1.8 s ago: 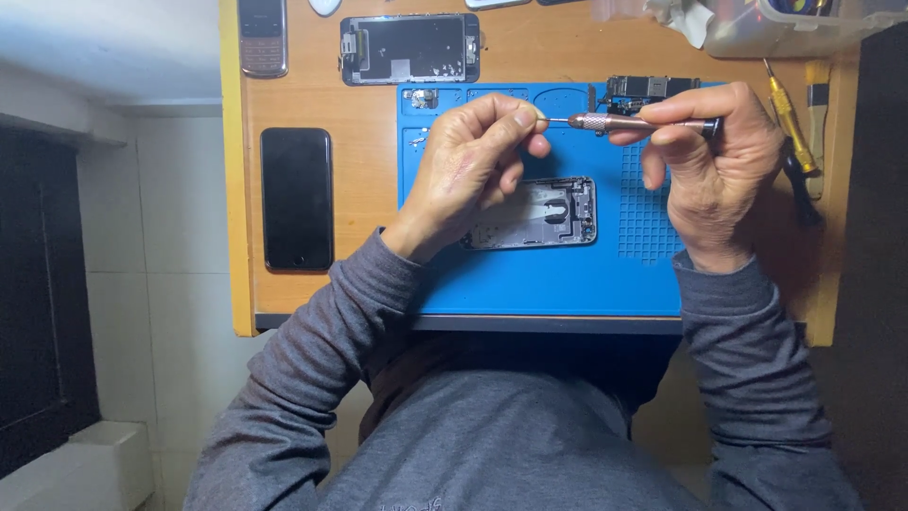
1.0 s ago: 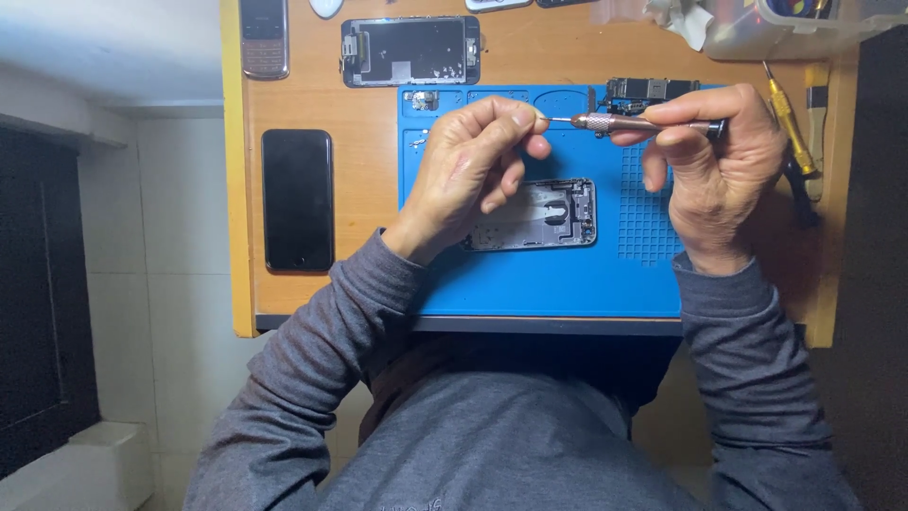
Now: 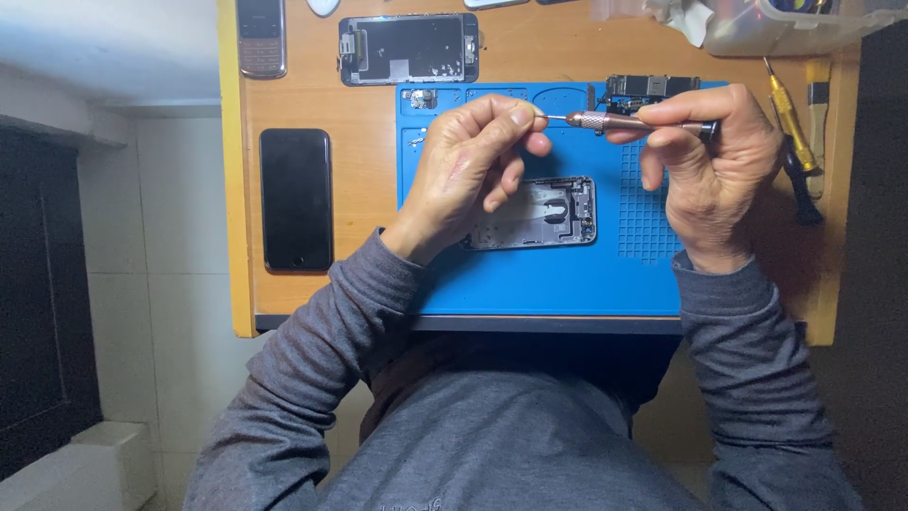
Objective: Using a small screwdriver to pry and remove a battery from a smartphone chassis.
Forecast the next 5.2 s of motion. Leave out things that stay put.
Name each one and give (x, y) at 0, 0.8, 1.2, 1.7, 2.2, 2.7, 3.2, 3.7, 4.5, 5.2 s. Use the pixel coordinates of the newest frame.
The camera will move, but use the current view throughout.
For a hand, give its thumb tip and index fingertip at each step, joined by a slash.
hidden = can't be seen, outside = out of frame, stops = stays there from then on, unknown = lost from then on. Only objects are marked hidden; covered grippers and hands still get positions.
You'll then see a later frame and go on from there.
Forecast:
copper-colored precision screwdriver: (633, 125) (659, 152) (639, 225) (625, 214) (630, 209) (624, 207) (621, 209) (621, 208) (609, 213) (605, 214)
open smartphone chassis: (529, 214) (529, 214) (532, 210) (538, 199) stops
left hand: (526, 109)/(539, 125) (516, 157)/(511, 151) (525, 235)/(525, 186) (535, 232)/(519, 184) (512, 201)/(541, 169) (519, 197)/(531, 180) (519, 201)/(532, 179) (516, 203)/(533, 180) (515, 205)/(533, 180) (516, 211)/(526, 181)
right hand: (664, 134)/(654, 119) (701, 168)/(690, 151) (651, 244)/(650, 228) (627, 235)/(636, 217) (634, 226)/(643, 212) (625, 222)/(635, 208) (624, 224)/(629, 209) (622, 223)/(628, 206) (594, 225)/(609, 211) (598, 216)/(620, 216)

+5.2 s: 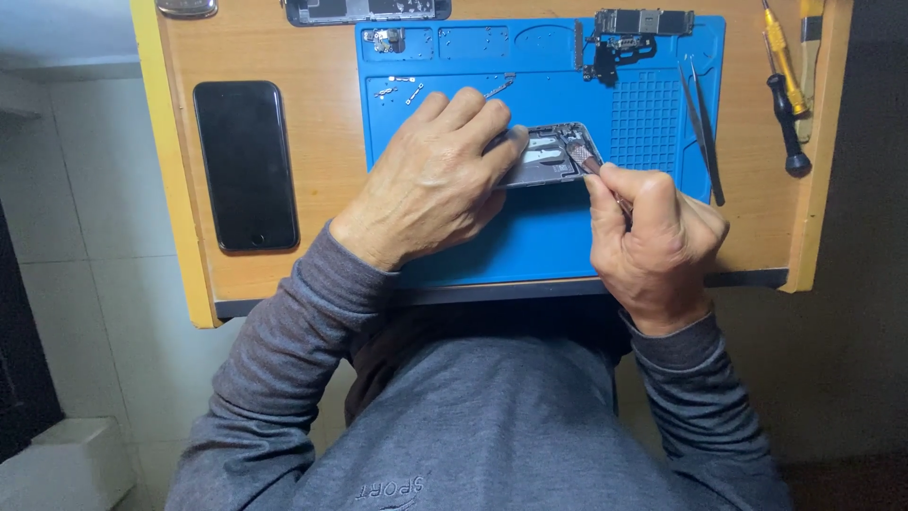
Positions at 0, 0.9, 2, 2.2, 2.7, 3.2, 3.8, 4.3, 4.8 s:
copper-colored precision screwdriver: (597, 173) (588, 176) (589, 174) (590, 173) (591, 173) (601, 173) (652, 160) (637, 161) (643, 161)
open smartphone chassis: (528, 158) (527, 159) (527, 157) (527, 157) (527, 158) (526, 159) (510, 177) (513, 170) (518, 166)
left hand: (500, 173)/(512, 139) (503, 168)/(516, 136) (499, 169)/(514, 134) (501, 166)/(514, 134) (502, 169)/(515, 135) (536, 189)/(515, 136) (523, 211)/(498, 160) (517, 161)/(506, 143) (527, 199)/(507, 133)
right hand: (589, 175)/(614, 174) (582, 172)/(605, 198) (595, 174)/(612, 190) (595, 163)/(621, 207) (597, 170)/(616, 189) (587, 171)/(625, 192) (652, 165)/(663, 163) (637, 166)/(638, 154) (642, 166)/(641, 154)

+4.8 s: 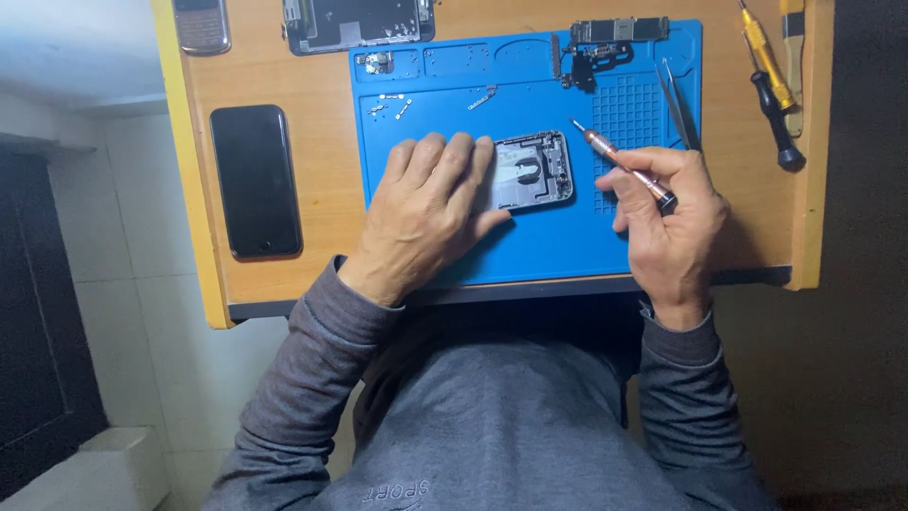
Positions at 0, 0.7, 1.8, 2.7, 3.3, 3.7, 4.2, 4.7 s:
copper-colored precision screwdriver: (623, 165) (625, 163) (615, 120) (599, 128) (596, 128) (602, 126) (604, 130) (601, 134)
left hand: (513, 206)/(489, 144) (509, 198)/(484, 153) (503, 197)/(481, 139) (496, 177)/(470, 138) (479, 141)/(471, 121) (496, 66)/(495, 82) (487, 80)/(491, 92) (501, 85)/(515, 96)
right hand: (622, 169)/(622, 158) (626, 169)/(623, 157) (622, 127)/(617, 117) (606, 136)/(600, 117) (603, 137)/(596, 118) (617, 139)/(616, 124) (624, 148)/(621, 130) (622, 155)/(621, 132)

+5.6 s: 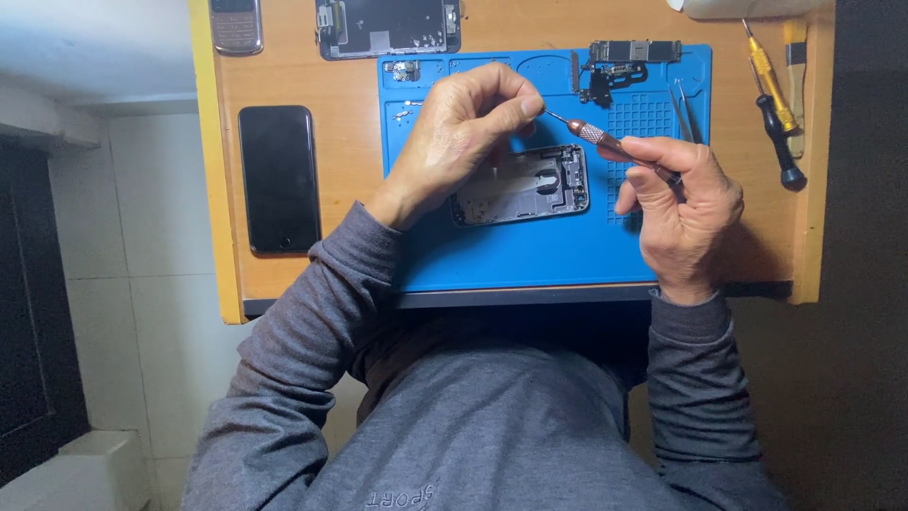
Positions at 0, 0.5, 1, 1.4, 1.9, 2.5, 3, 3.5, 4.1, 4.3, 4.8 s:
left hand: (536, 100)/(534, 114) (527, 96)/(529, 119) (531, 100)/(530, 118) (534, 103)/(526, 122) (523, 91)/(529, 122) (533, 98)/(528, 113) (533, 99)/(527, 119) (525, 90)/(534, 116) (524, 91)/(525, 110) (524, 99)/(518, 112) (497, 215)/(477, 182)

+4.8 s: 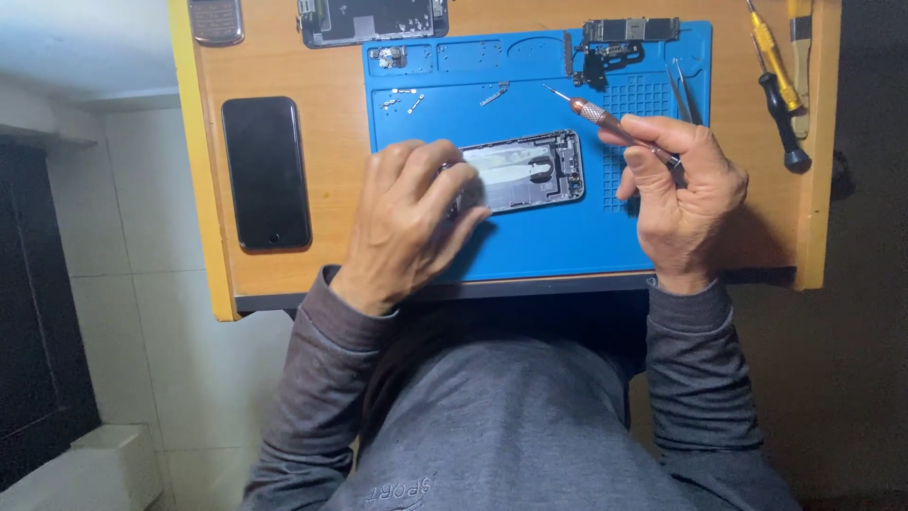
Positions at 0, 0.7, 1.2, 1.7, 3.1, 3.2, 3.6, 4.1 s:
copper-colored precision screwdriver: (616, 128) (611, 133) (602, 175) (581, 178) (573, 181) (572, 182) (555, 185) (556, 185)
right hand: (633, 143)/(632, 125) (627, 147)/(625, 129) (609, 185)/(609, 168) (582, 193)/(584, 176) (569, 201)/(577, 181) (569, 201)/(577, 181) (544, 211)/(556, 191) (554, 197)/(567, 183)

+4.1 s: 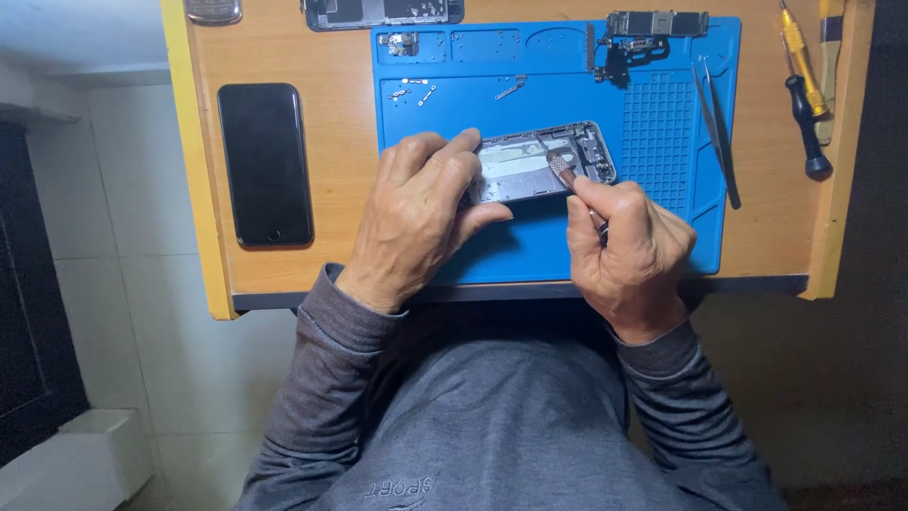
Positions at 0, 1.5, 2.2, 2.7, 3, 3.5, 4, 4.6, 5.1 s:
left hand: (512, 214)/(471, 171) (510, 215)/(470, 174) (507, 214)/(470, 171) (490, 199)/(456, 176) stops
right hand: (571, 196)/(585, 182) (564, 194)/(589, 193) (567, 192)/(593, 199) (570, 204)/(593, 194) (554, 198)/(589, 193) (563, 189)/(587, 199) (569, 191)/(588, 198) (570, 192)/(589, 192) (575, 198)/(600, 181)

